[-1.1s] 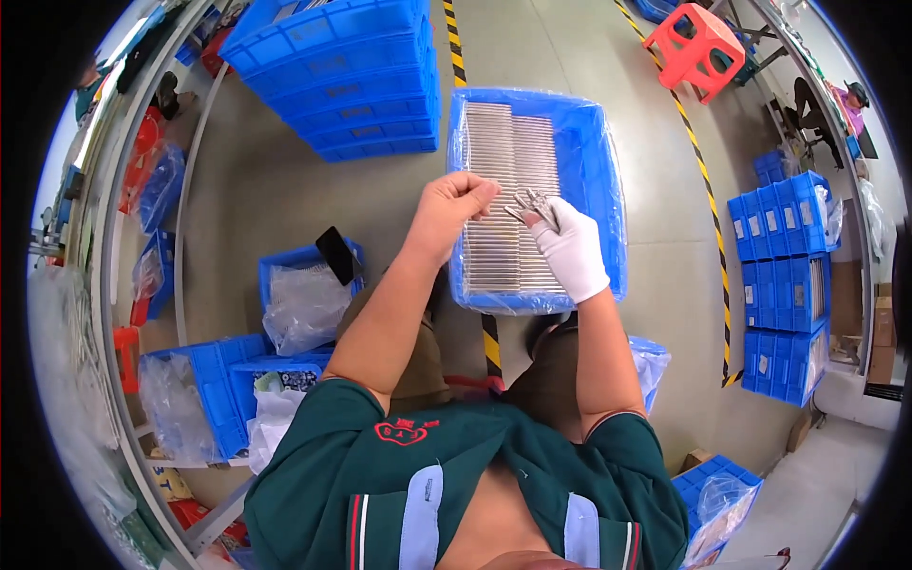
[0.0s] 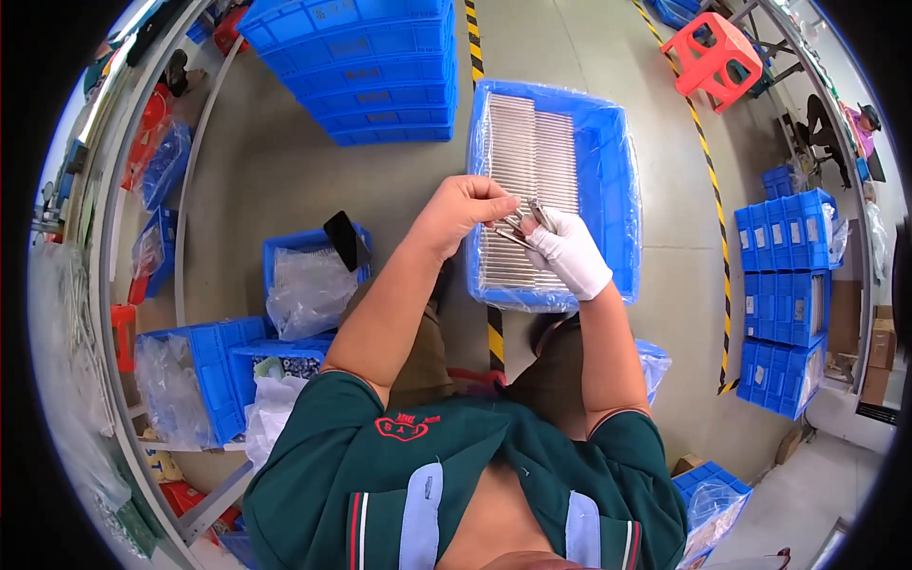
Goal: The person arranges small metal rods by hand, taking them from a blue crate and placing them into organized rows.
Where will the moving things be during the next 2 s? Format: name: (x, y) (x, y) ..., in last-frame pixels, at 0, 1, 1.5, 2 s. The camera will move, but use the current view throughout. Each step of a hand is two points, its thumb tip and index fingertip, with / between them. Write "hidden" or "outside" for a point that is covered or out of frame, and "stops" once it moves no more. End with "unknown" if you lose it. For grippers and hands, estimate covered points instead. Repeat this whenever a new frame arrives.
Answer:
bunch of small metal rods: (526, 228) (516, 235) stops
right hand: (523, 221)/(524, 237) (513, 222)/(515, 239) (514, 222)/(510, 251) (511, 223)/(513, 254)

